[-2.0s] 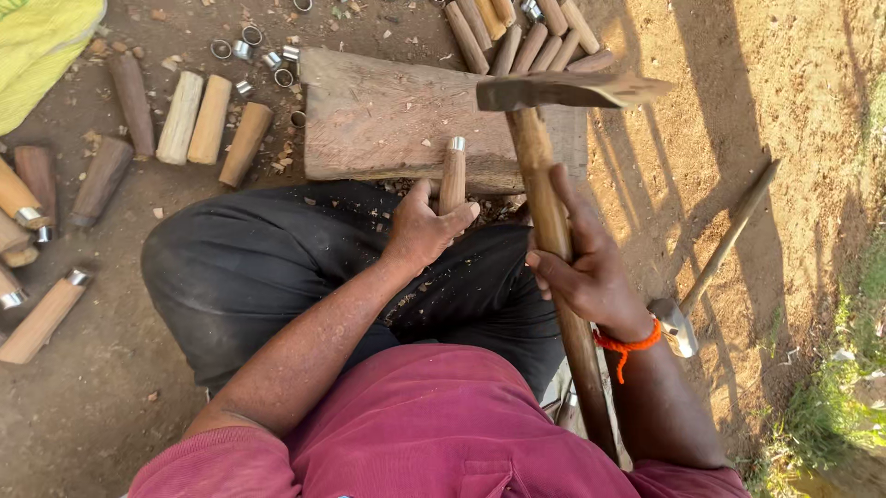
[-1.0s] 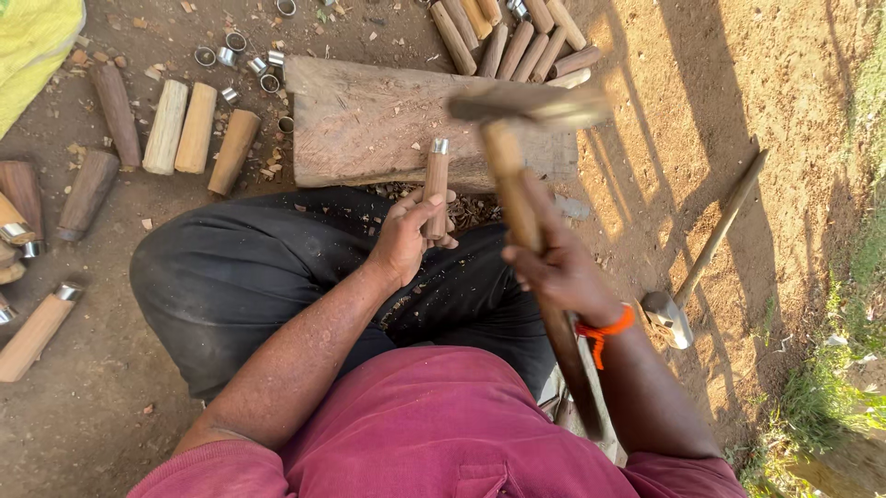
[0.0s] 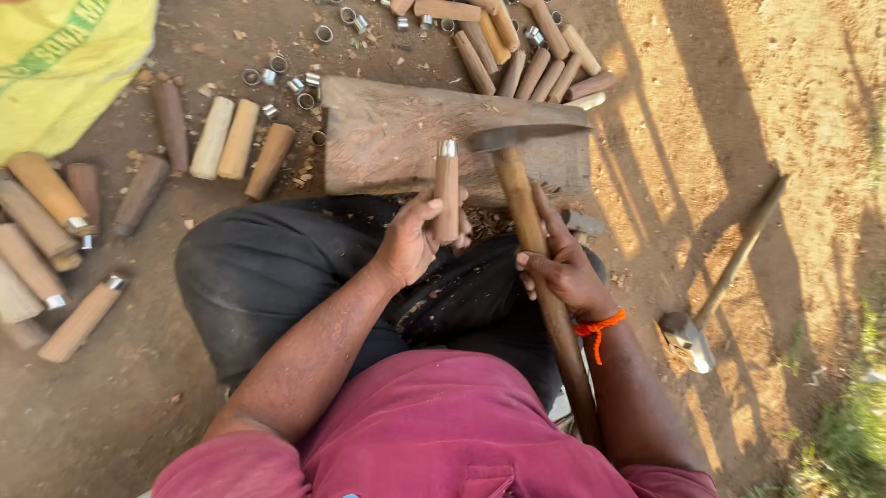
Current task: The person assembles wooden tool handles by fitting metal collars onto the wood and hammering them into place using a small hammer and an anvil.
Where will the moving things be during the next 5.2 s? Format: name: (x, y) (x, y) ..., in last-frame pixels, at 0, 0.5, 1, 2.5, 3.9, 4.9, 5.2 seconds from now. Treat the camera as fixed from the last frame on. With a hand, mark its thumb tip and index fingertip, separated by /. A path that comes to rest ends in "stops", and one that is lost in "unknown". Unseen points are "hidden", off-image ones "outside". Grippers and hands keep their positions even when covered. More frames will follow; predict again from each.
long-handled adze hammer: (523, 208) (539, 217) (546, 210) (532, 212) (528, 218) (522, 209) (524, 208)
reddish-brown wooden handle with metal collar: (447, 191) (458, 190) (406, 175) hidden (129, 243) stops
dark brown wooden handle: (170, 125) (170, 125) (170, 125) (172, 91) outside (403, 81) (350, 86)
left hand: (432, 203)/(461, 197) (491, 232)/(449, 200) (416, 191)/(419, 170) (178, 93)/(163, 93) (332, 6)/outside (413, 109)/(395, 75) (376, 90)/(362, 59)
right hand: (517, 260)/(535, 188) (527, 253)/(553, 187) (533, 256)/(560, 191) (515, 247)/(551, 184) (511, 251)/(543, 188) (506, 239)/(539, 178) (507, 239)/(540, 178)

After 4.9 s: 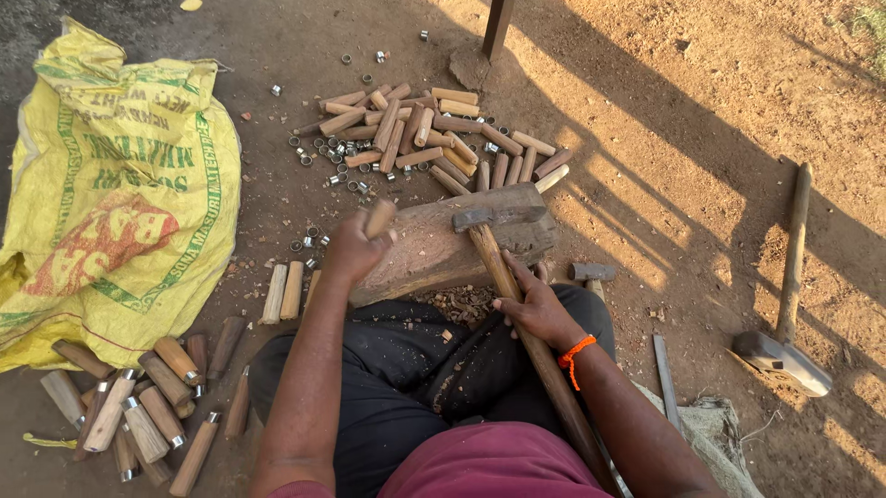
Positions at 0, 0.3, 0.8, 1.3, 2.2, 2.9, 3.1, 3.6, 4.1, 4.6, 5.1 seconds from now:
long-handled adze hammer: (503, 277) (505, 277) (505, 274) (506, 273) (499, 205) (677, 227) (516, 209) (553, 169) (486, 298) (490, 315) (490, 315)
dark brown wooden handle: (377, 221) (340, 235) (352, 217) (365, 213) (371, 224) (370, 222) (374, 222) (370, 221) (349, 254) (363, 247) (363, 241)
metal collar ring: hidden (383, 240) (383, 240) hidden hidden hidden hidden hidden (373, 234) (333, 234) (369, 231)
small short-handled hammer: (594, 281) (594, 281) (594, 281) (594, 281) (594, 281) (594, 281) (594, 281) (594, 281) (594, 281) (594, 281) (630, 282)
left hand: (394, 236)/(379, 222) (361, 233)/(353, 220) (380, 226)/(368, 199) (390, 229)/(380, 205) (393, 238)/(376, 224) (392, 224)/(380, 203) (395, 226)/(381, 208) (396, 228)/(379, 204) (356, 266)/(334, 251) (374, 260)/(362, 234) (393, 244)/(384, 240)
right hand: (498, 304)/(507, 249) (499, 304)/(508, 249) (493, 299)/(503, 246) (494, 300)/(506, 247) (500, 275)/(484, 198) (605, 163)/(613, 181) (486, 237)/(461, 187) (492, 195)/(487, 142) (491, 331)/(487, 272) (604, 360)/(618, 339) (634, 339)/(633, 318)

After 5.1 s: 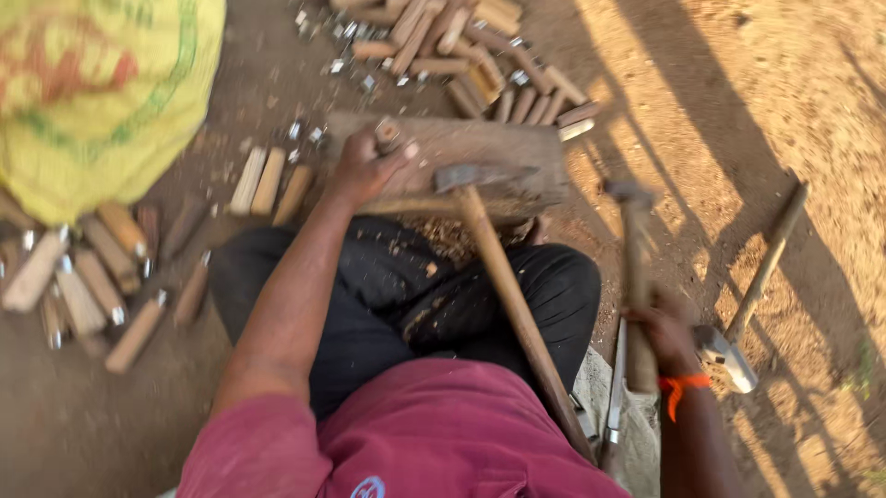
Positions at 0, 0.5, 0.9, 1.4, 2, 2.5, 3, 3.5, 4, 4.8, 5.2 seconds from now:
dark brown wooden handle: (386, 138) (395, 153) (406, 154) (397, 161) (407, 153) (403, 147) (398, 149) (403, 153) (398, 161) (407, 135) (393, 166)
metal collar ring: (388, 130) (399, 144) (412, 147) (404, 152) (413, 145) (410, 138) (409, 140) (408, 143) (401, 154) (417, 126) (395, 117)
small short-handled hammer: (635, 256) (555, 164) (477, 172) (462, 175) (457, 171) (463, 152) (431, 173) (455, 180) (455, 169) (613, 271) (611, 352)
left hand: (412, 152)/(401, 145) (420, 161)/(406, 158) (426, 162)/(417, 152) (422, 165)/(404, 154) (426, 159)/(410, 154) (419, 156)/(403, 143) (416, 154)/(399, 143) (421, 156)/(407, 147) (415, 161)/(404, 159) (407, 151)/(411, 137) (378, 134)/(418, 135)
right hand: (623, 310)/(626, 290) (513, 254)/(569, 156) (466, 259)/(487, 166) (453, 251)/(459, 159) (449, 245)/(460, 157) (457, 234)/(472, 146) (459, 256)/(443, 170) (455, 255)/(464, 171) (473, 249)/(462, 161) (590, 312)/(637, 250) (592, 374)/(614, 347)

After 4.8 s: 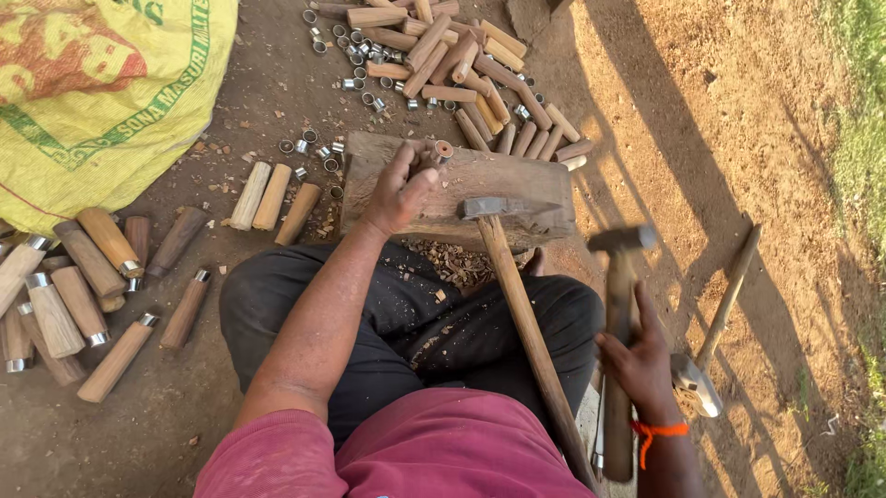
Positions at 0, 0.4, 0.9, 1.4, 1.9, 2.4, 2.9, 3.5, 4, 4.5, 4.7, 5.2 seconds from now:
long-handled adze hammer: (509, 279) (509, 279) (506, 281) (500, 264) (488, 245) (480, 239) (469, 247) (483, 241) (493, 238) (486, 241) (481, 247) (495, 242)
dark brown wooden handle: (432, 158) (421, 188) (412, 178) (403, 168) (410, 163) (406, 160) (407, 163) (410, 158) (411, 159) (413, 154) (411, 142) (414, 144)
metal collar ring: (443, 149) (428, 141) (418, 170) (409, 196) (411, 195) (409, 195) hidden hidden (416, 192) (424, 191) stops
small short-handled hammer: (620, 297) (601, 371) hidden hidden hidden hidden hidden hidden hidden hidden hidden hidden
left hand: (432, 173)/(434, 159) (411, 156)/(447, 159) (395, 178)/(394, 170) (405, 124)/(407, 126) (424, 136)/(423, 141) (418, 129)/(422, 131) (406, 121)/(418, 130) (420, 130)/(422, 127) (413, 125)/(426, 121) (423, 134)/(418, 131) (442, 138)/(417, 126) (432, 132)/(416, 122)
right hand: (598, 336)/(641, 279) (579, 391)/(597, 364) (500, 304)/(520, 254) (496, 296)/(504, 235) (490, 284)/(489, 219) (483, 276)/(478, 214) (476, 285)/(467, 222) (486, 281)/(482, 216) (488, 276)/(493, 211) (480, 279)/(483, 217) (482, 289)/(479, 226) (494, 277)/(498, 216)

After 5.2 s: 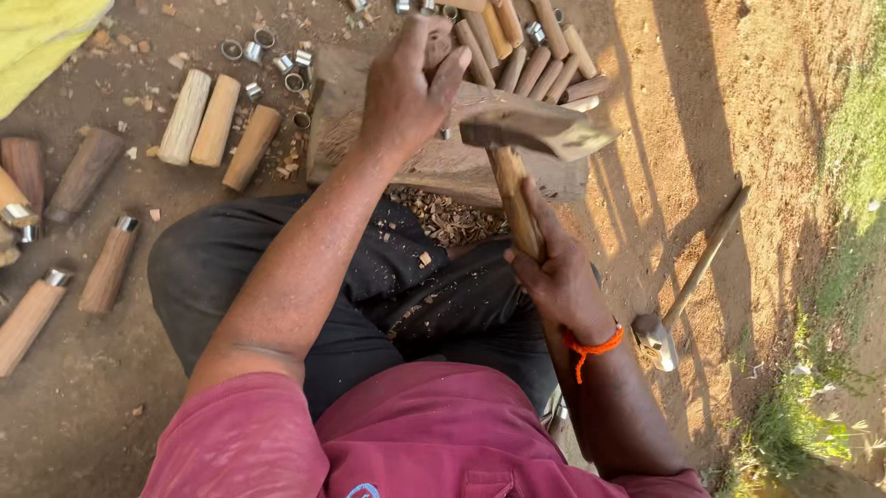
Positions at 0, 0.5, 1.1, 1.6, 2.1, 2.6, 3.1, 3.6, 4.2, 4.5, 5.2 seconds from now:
long-handled adze hammer: (522, 214) (507, 203) (521, 253) (521, 253) (521, 253) (521, 253) (495, 199) (489, 200) (499, 185) (470, 197) (481, 207)
dark brown wooden handle: (438, 62) (449, 149) (463, 260) (464, 287) (506, 289) (520, 281) (428, 161) (424, 161) (416, 155) (416, 171) (428, 182)
metal collar ring: (443, 133) (440, 173) (436, 229) (455, 237) (478, 248) (531, 234) (423, 112) (416, 108) (408, 104) hidden hidden
left hand: (467, 49)/(445, 28) (497, 109)/(470, 93) (439, 246)/(441, 237) (431, 246)/(432, 282) (503, 254)/(487, 234) (543, 299)/(543, 260) (447, 157)/(440, 157) (431, 148)/(438, 155) (411, 142)/(435, 154) (410, 145)/(432, 156) (419, 148)/(445, 160)
right hand: (513, 257)/(532, 183) (492, 237)/(519, 181) (475, 313)/(488, 264) (468, 331)/(481, 298) (521, 331)/(536, 295) (527, 304)/(505, 292) (489, 225)/(484, 165) (473, 232)/(493, 149) (486, 230)/(515, 143) (458, 236)/(476, 155) (467, 240)/(479, 162)

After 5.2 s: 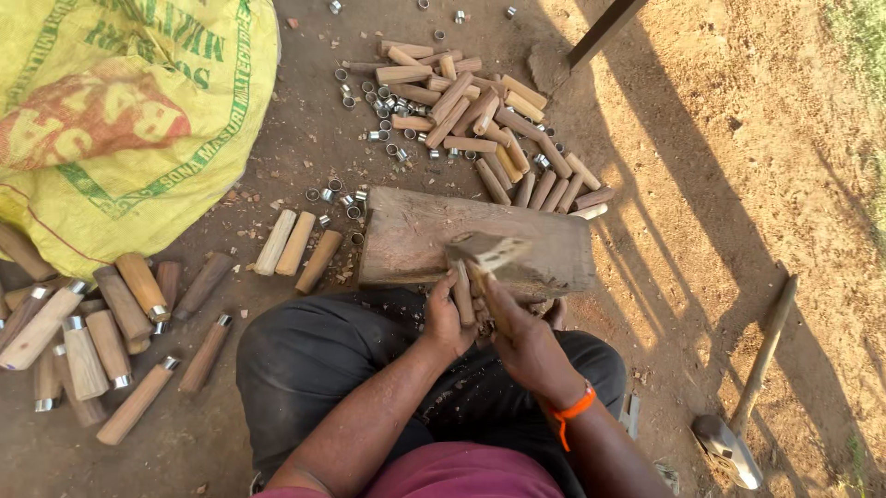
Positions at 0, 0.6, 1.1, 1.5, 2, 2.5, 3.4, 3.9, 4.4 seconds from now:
long-handled adze hammer: (501, 307) (502, 290) (499, 294) (500, 294) (480, 302) (494, 300) (491, 294) (483, 301) (542, 309)
dark brown wooden handle: (462, 293) (454, 278) (456, 279) (457, 282) (459, 288) (453, 285) (452, 280) (448, 285) (424, 283)
metal collar ring: hidden (446, 243) (446, 243) (446, 247) (444, 248) (442, 250) (440, 245) (430, 243) (416, 240)
left hand: (453, 268)/(475, 276) (446, 269)/(467, 275) (446, 267)/(466, 273) (444, 268)/(467, 274) (449, 270)/(469, 276) (441, 268)/(465, 275) (433, 268)/(461, 276) (428, 265)/(455, 264) (414, 262)/(426, 242)
right hand: (495, 337)/(494, 273) (507, 327)/(514, 259) (496, 330)/(505, 266) (499, 334)/(511, 265) (492, 331)/(496, 269) (497, 327)/(500, 262) (500, 332)/(505, 264) (493, 336)/(496, 275) (535, 320)/(544, 275)

